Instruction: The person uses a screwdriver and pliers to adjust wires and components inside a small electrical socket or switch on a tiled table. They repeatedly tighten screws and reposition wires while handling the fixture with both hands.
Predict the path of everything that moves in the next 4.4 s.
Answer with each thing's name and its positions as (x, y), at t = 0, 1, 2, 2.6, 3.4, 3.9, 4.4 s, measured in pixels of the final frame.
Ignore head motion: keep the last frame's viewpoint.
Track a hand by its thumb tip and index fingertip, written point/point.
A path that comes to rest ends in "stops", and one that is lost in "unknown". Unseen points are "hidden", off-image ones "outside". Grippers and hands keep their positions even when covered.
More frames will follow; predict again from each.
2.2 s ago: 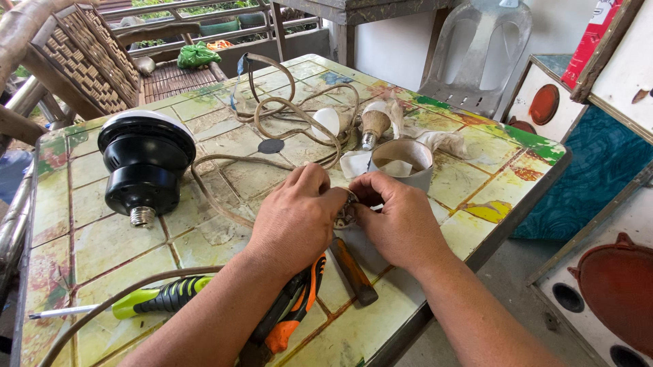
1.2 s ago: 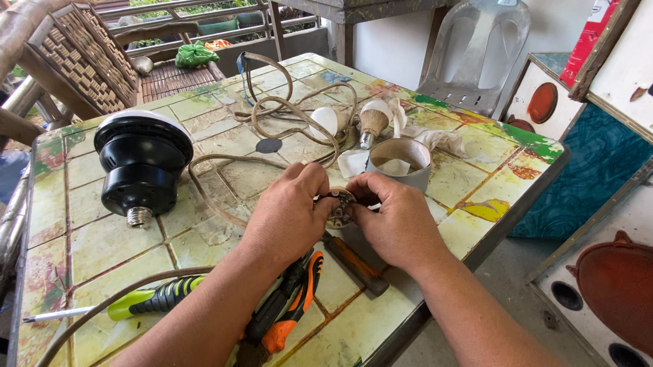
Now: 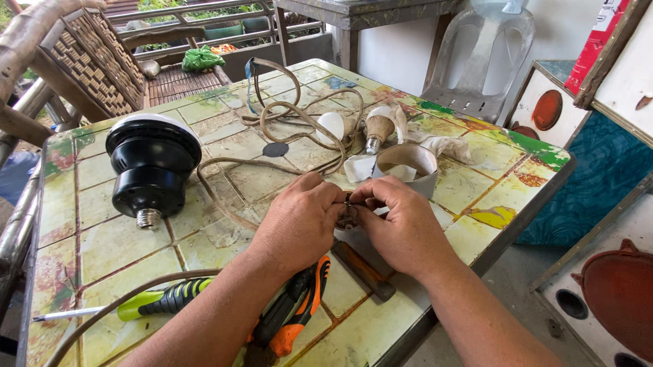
left hand: (340, 207)/(340, 201) (341, 215)/(341, 210) (335, 211)/(344, 201) (329, 215)/(340, 207) stops

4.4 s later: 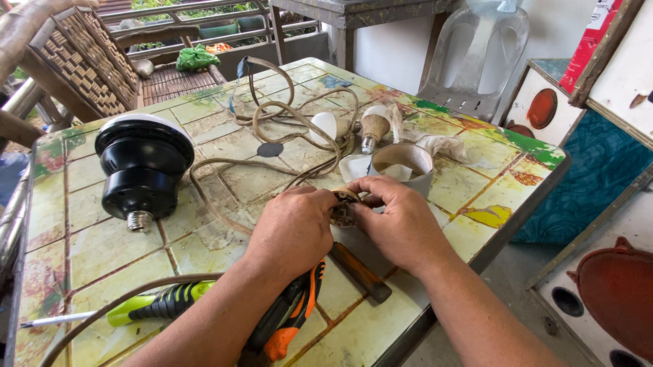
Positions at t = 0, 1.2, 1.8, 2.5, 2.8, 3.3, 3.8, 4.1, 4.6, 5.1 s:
green and black screwdriver: (135, 309) (135, 309) (135, 309) (135, 309) (135, 309) (191, 291) (185, 242) (177, 214) (233, 188) (278, 252)
brown electrical cord: (280, 168) (224, 213) stops
left hand: (325, 217)/(334, 207) (251, 271)/(262, 260) (232, 249)/(236, 245) (145, 238)/(160, 238) (189, 315)/(186, 267) (197, 303)/(205, 271) (216, 204)/(216, 142) (156, 166)/(100, 126) (189, 188)/(185, 178) (269, 289)/(281, 230)

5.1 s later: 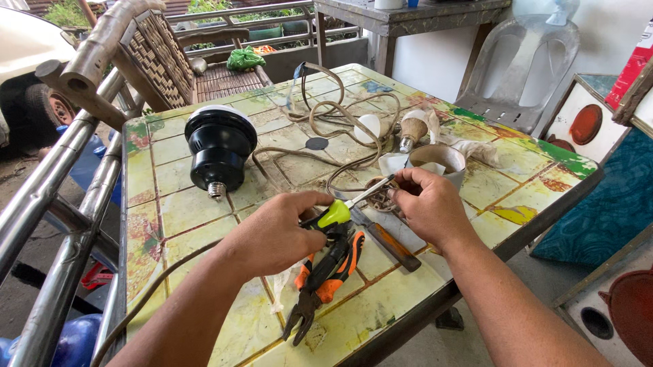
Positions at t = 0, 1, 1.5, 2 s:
green and black screwdriver: (332, 215) (322, 229) stops
left hand: (324, 241)/(332, 201) (314, 249)/(325, 225) (311, 250)/(325, 225) (316, 253)/(329, 228)

